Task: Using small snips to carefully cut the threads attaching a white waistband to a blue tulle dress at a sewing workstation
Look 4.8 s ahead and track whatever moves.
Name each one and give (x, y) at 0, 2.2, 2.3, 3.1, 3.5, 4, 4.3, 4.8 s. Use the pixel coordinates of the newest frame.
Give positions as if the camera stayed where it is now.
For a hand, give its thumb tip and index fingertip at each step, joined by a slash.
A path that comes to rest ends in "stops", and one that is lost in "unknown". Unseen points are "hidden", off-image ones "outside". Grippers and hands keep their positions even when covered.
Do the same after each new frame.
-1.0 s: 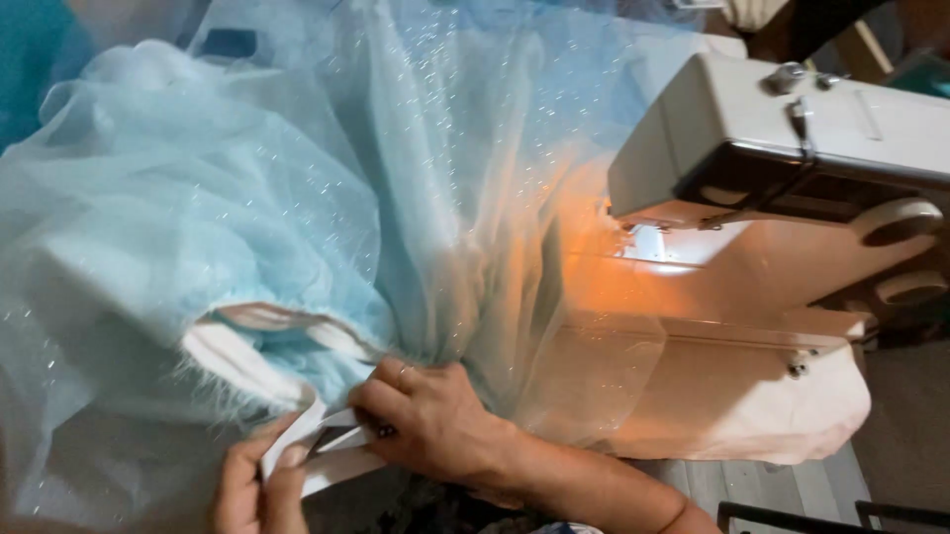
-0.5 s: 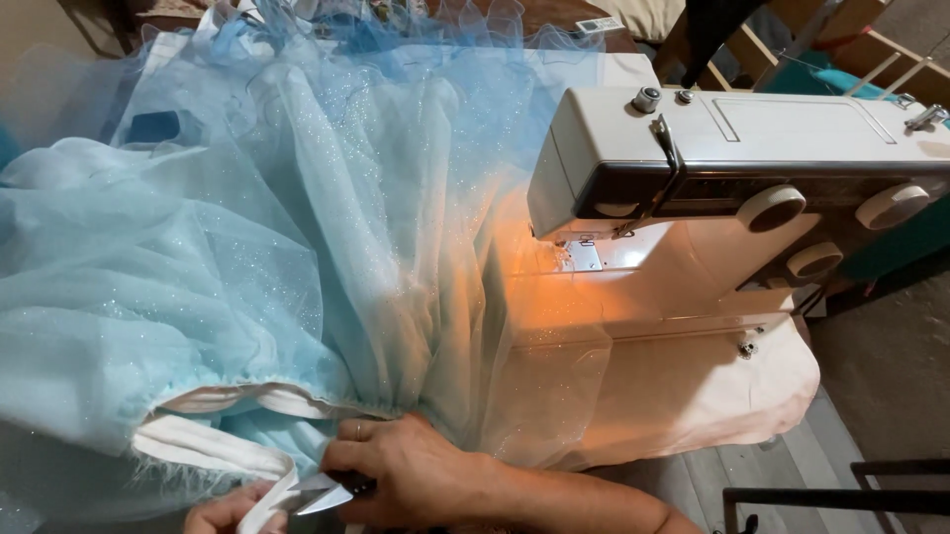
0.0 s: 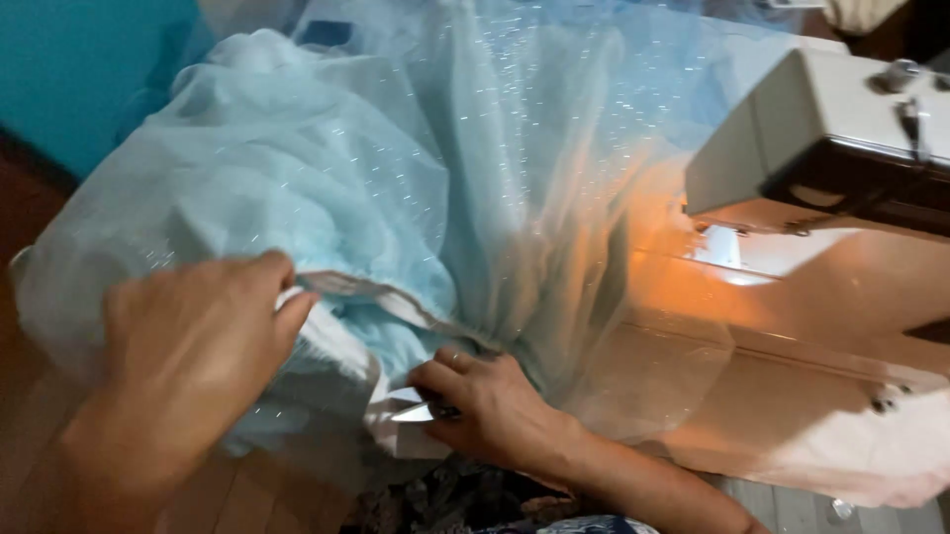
light blue tulle dress with white waistband: (386, 237) (334, 270) (325, 279) (399, 293) (385, 293) (375, 303) (363, 323) (376, 309)
small blue-handled thread snips: (430, 405) hidden (466, 348) (480, 406) (497, 380) (512, 408) (494, 433) (479, 472)
left hand: (307, 302)/(272, 305) (167, 243)/(145, 210) (189, 257)/(166, 223) (394, 465)/(383, 413) (444, 461)/(445, 448) (346, 485)/(300, 437) (429, 479)/(416, 464) (417, 463)/(419, 462)
right hand: (433, 420)/(412, 386) (441, 349)/(466, 353) (457, 370)/(482, 374) (447, 428)/(434, 393) (464, 377)/(464, 364) (474, 431)/(486, 413) (491, 446)/(468, 437) (470, 441)/(453, 481)

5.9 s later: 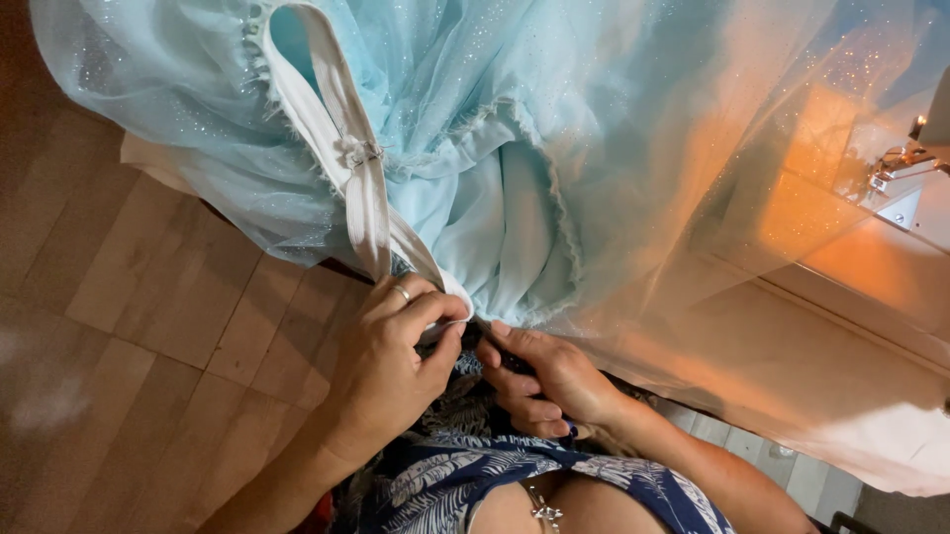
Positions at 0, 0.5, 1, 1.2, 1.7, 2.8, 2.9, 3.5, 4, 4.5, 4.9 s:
small blue-handled thread snips: (512, 360) (517, 352) (504, 386) (505, 359) (501, 358) (508, 356) (521, 364) (544, 338) (508, 354) (499, 354) (497, 351)
left hand: (456, 321)/(463, 318) (451, 315)/(460, 311) (434, 318)/(447, 309) (436, 319)/(449, 311) (435, 316)/(448, 311) (432, 329)/(446, 290) (434, 329)/(445, 289) (426, 314)/(443, 303) (415, 321)/(440, 306) stops
right hand: (492, 320)/(494, 362) (504, 311)/(500, 350) (484, 343)/(488, 391) (488, 322)/(486, 365) (485, 320)/(484, 360) (490, 373)/(504, 371) (481, 376)/(508, 352) (555, 328)/(552, 320) (505, 323)/(471, 361) (479, 319)/(474, 359) (478, 315)/(476, 356)

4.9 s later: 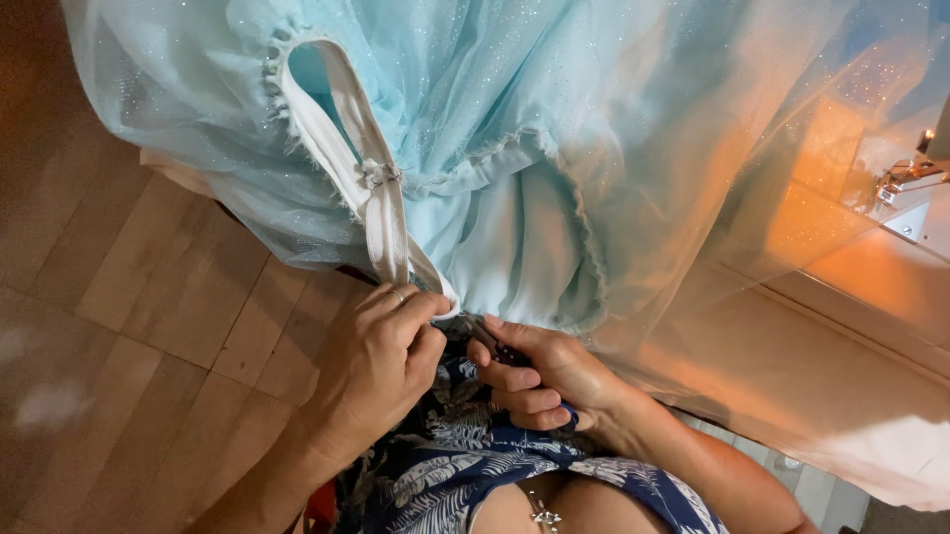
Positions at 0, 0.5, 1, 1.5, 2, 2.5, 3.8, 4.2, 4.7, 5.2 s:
small blue-handled thread snips: (506, 353) (502, 355) (509, 332) (519, 333) (496, 355) (485, 347) (483, 350) (479, 348) (502, 367) (518, 321)
left hand: (426, 320)/(449, 309) (429, 323)/(449, 309) (421, 309)/(427, 317) (407, 339)/(400, 312) (417, 317)/(426, 299) (411, 318)/(422, 305) (405, 317)/(416, 304) (405, 321)/(414, 307) (433, 321)/(410, 308) (404, 297)/(416, 289)
right hand: (488, 317)/(485, 358) (483, 318)/(487, 356) (494, 340)/(510, 316) (490, 373)/(503, 322) (473, 319)/(470, 363) (462, 317)/(465, 354) (460, 319)/(465, 354) (455, 316)/(462, 352) (466, 384)/(482, 363) (524, 314)/(523, 303)

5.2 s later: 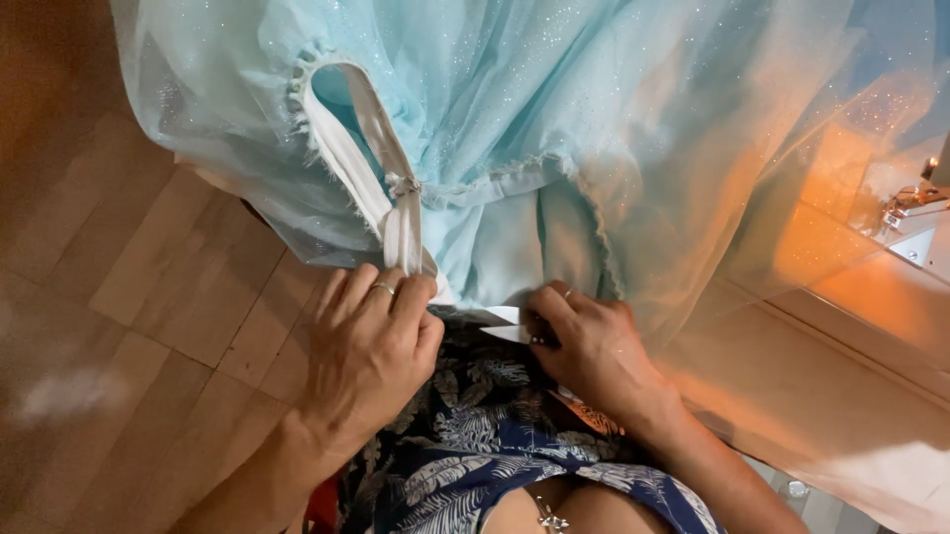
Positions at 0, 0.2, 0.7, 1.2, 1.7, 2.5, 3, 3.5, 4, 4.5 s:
small blue-handled thread snips: (528, 326) (562, 334) (535, 367) (525, 365) (522, 365) (518, 365) (517, 368) (511, 361) stops
left hand: (419, 298)/(431, 291) (451, 319)/(467, 309) (453, 331)/(454, 327) (446, 327)/(448, 330) (445, 326)/(447, 326) (444, 329)/(446, 331) (438, 323)/(436, 326) stops
right hand: (535, 320)/(534, 309) (571, 338)/(564, 317) (535, 353)/(513, 391) (502, 331)/(507, 371) (499, 333)/(504, 370) (495, 333)/(500, 369) (496, 334)/(502, 374) (489, 327)/(496, 366) (489, 329)/(497, 369) (487, 325)/(494, 361)

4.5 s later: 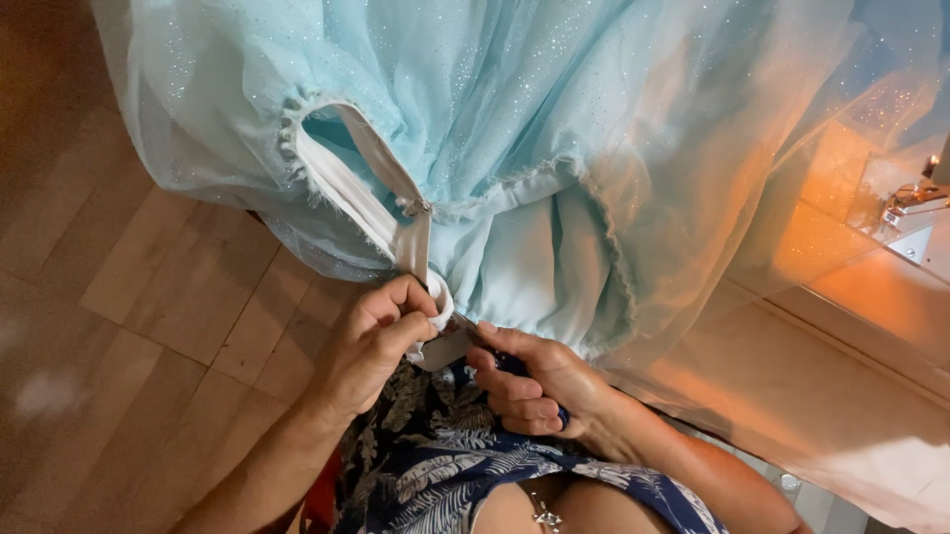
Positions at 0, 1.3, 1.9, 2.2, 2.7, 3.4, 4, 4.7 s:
small blue-handled thread snips: (506, 362) (500, 354) (494, 357) (492, 357) (489, 360) stops
left hand: (434, 322)/(429, 327) (413, 321)/(410, 320) (413, 321)/(410, 321) (416, 322)/(414, 321) (414, 322)/(409, 320) (412, 321)/(411, 318) (412, 321)/(411, 317) (419, 326)/(415, 324)
right hand: (482, 326)/(490, 362) (481, 318)/(484, 359) (471, 319)/(477, 361) (468, 317)/(471, 359) stops

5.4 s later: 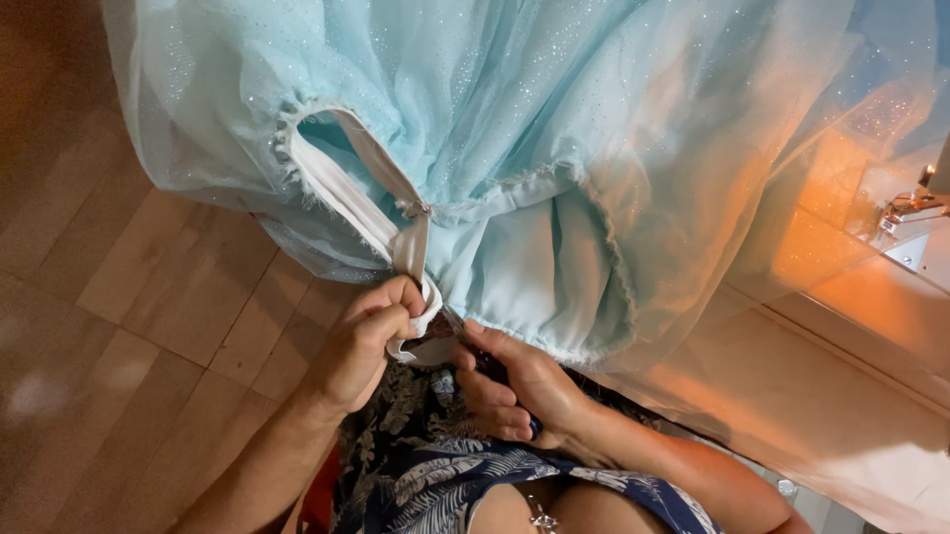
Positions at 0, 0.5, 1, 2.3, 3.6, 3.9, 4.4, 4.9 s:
small blue-handled thread snips: (487, 362) (486, 363) (513, 358) (535, 388) (527, 379) (522, 377) stops
left hand: (410, 326)/(408, 323) (412, 327)/(408, 325) (430, 323)/(409, 320) (458, 329)/(458, 333) (453, 324)/(443, 338) stops
right hand: (464, 320)/(467, 365) (464, 321)/(467, 364) (478, 379)/(506, 347) (514, 350)/(506, 390) (497, 338)/(500, 378) (491, 333)/(497, 372) stops

